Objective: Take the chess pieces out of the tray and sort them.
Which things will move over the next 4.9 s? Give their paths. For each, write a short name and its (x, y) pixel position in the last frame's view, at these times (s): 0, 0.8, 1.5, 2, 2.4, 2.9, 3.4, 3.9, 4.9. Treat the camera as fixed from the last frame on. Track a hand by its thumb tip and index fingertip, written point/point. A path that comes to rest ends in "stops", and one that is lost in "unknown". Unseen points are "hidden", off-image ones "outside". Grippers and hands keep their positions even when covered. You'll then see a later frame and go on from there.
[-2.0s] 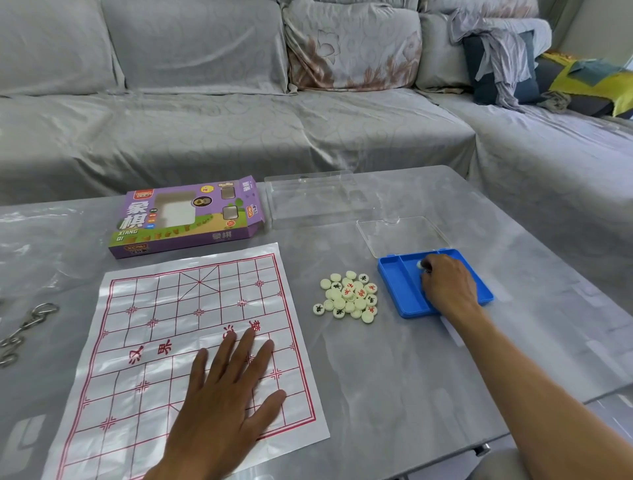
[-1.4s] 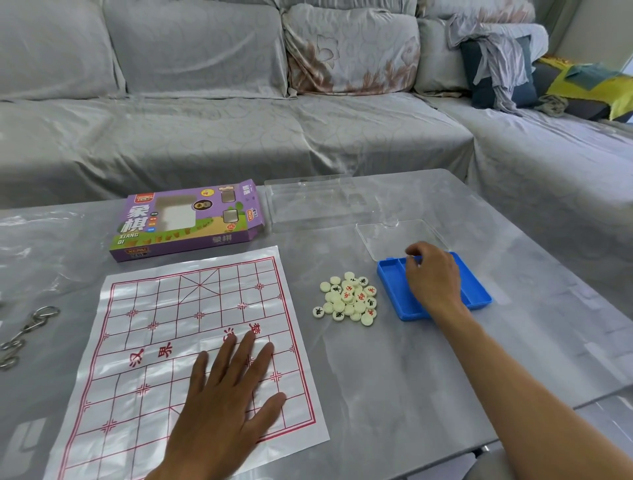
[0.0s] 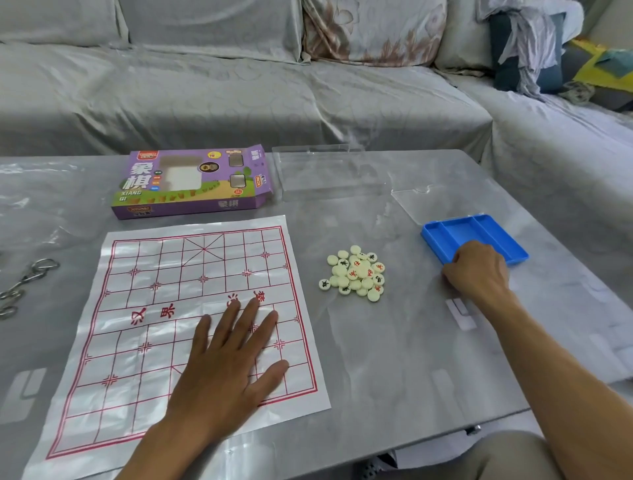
blue plastic tray with clear lid: (474, 241) (440, 198) (432, 192) stops
pile of cream chess pieces: (355, 273) (355, 273) (355, 273) (350, 270) (349, 234) (360, 240) stops
cream chess piece with red character: hidden hidden hidden hidden hidden hidden hidden (382, 256) (419, 305)
left hand: (283, 360)/(273, 311) (284, 363)/(274, 320) (285, 361)/(274, 321) (286, 363)/(273, 324) (285, 364)/(274, 323) (284, 360)/(276, 307) (287, 378)/(275, 305) (287, 384)/(276, 304) (289, 382)/(277, 304)
right hand: (454, 268)/(460, 271) (421, 215)/(419, 219) (412, 214)/(410, 212) (312, 282)/(347, 231) (326, 230)/(355, 215) (380, 271)/(386, 251) (381, 262)/(377, 253) (382, 263)/(382, 262) (376, 257)/(371, 258)

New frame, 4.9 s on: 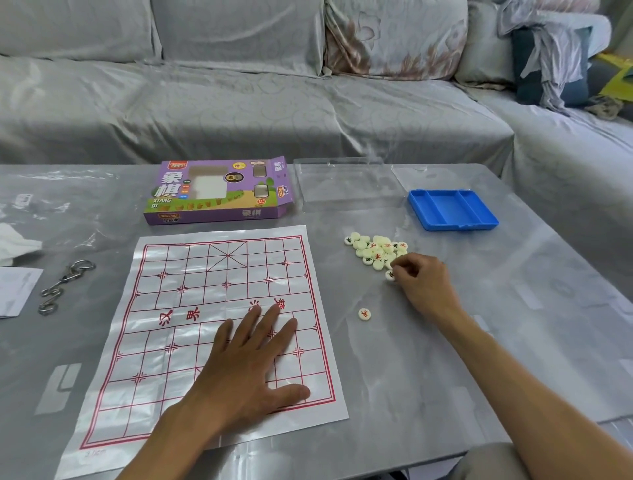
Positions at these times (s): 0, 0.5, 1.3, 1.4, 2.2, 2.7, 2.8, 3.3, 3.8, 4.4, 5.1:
cream chess piece with black character: (391, 275) (427, 305) (367, 342) (367, 342) (355, 337) hidden hidden hidden (383, 284) (361, 322) (361, 322)
cream chess piece with red character: hidden hidden hidden hidden hidden hidden hidden hidden hidden (401, 266) (423, 295)
right hand: (395, 270)/(390, 270) (429, 296)/(423, 300) (405, 297)/(416, 298) (376, 326)/(383, 313) (352, 350)/(348, 329) (414, 268)/(414, 259) (412, 269)/(410, 263) (393, 281)/(394, 267) (379, 278)/(382, 289) (394, 272)/(396, 268) (380, 293)/(382, 294)

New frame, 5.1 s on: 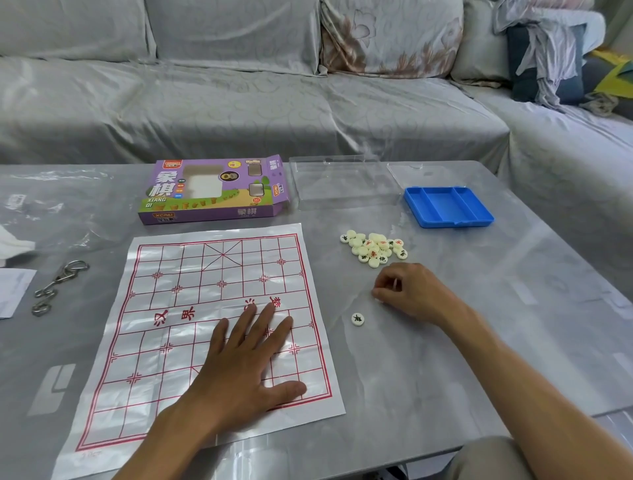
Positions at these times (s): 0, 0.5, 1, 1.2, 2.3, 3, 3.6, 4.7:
cream chess piece with black character: (402, 253) (402, 253) (370, 309) (368, 319) stops
cream chess piece with red character: (424, 299) (448, 326) stops
right hand: (375, 290)/(377, 291) (407, 266)/(400, 255) (370, 309)/(373, 307) (380, 275)/(376, 273) (364, 265)/(379, 266) (365, 272)/(366, 269) (389, 267)/(388, 258) (368, 267)/(364, 247)

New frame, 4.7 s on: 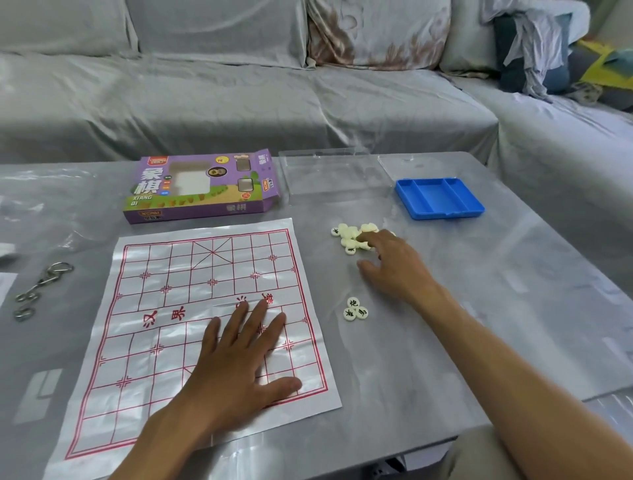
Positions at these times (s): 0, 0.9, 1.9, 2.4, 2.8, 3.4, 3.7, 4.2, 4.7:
cream chess piece with black character: hidden (356, 257) (366, 284) (368, 281) (361, 303) stops
cream chess piece with black character: hidden hidden hidden hidden hidden (372, 257) (365, 274) (350, 292) (350, 292)
right hand: (360, 261)/(356, 240) (378, 287)/(377, 286) (366, 285)/(360, 274) (366, 277)/(364, 280) (371, 254)/(372, 246) (374, 252)/(371, 253) (364, 272)/(365, 272) (358, 252)/(366, 244) (366, 256)/(369, 256)

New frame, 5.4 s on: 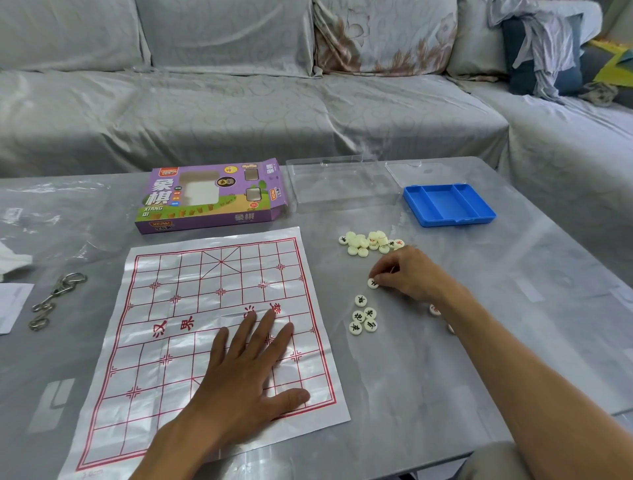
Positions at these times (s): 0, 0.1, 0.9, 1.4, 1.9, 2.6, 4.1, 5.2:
cream chess piece with black character: (373, 283) (366, 298) (361, 301) stops
cream chess piece with red character: hidden hidden hidden (380, 299) (380, 307) (380, 307) (386, 274) hidden
cream chess piece with black character: hidden hidden hidden hidden (405, 253) (377, 286) (366, 294) (366, 294)
right hand: (374, 284)/(369, 284) (369, 290)/(363, 291) (391, 261)/(388, 254) (370, 291)/(371, 293) (404, 253)/(400, 254) (376, 283)/(374, 285) (391, 264)/(384, 270) (400, 251)/(394, 251)

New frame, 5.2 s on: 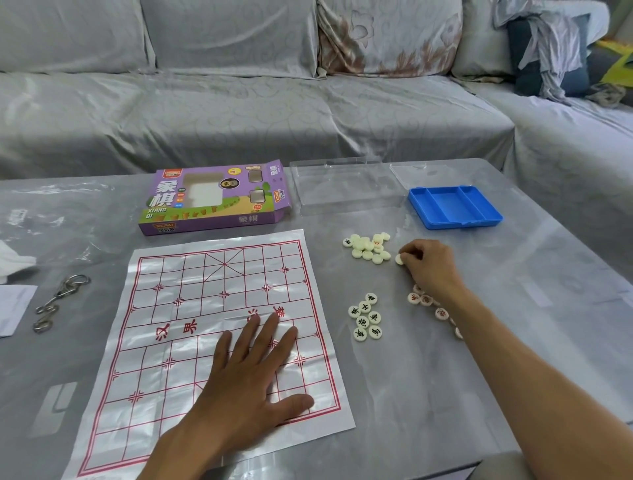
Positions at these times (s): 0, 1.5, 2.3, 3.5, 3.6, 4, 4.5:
cream chess piece with black character: hidden (394, 264) (383, 298) (380, 308) (380, 308) (380, 308) hidden
round cream chess piece: hidden hidden hidden (280, 231) (275, 229) (253, 222) (253, 222)
right hand: (405, 254)/(400, 254) (394, 260)/(390, 262) (378, 293)/(381, 292) (385, 264)/(385, 264) (386, 270)/(385, 270) (413, 255)/(411, 261) (271, 248)/(257, 225)

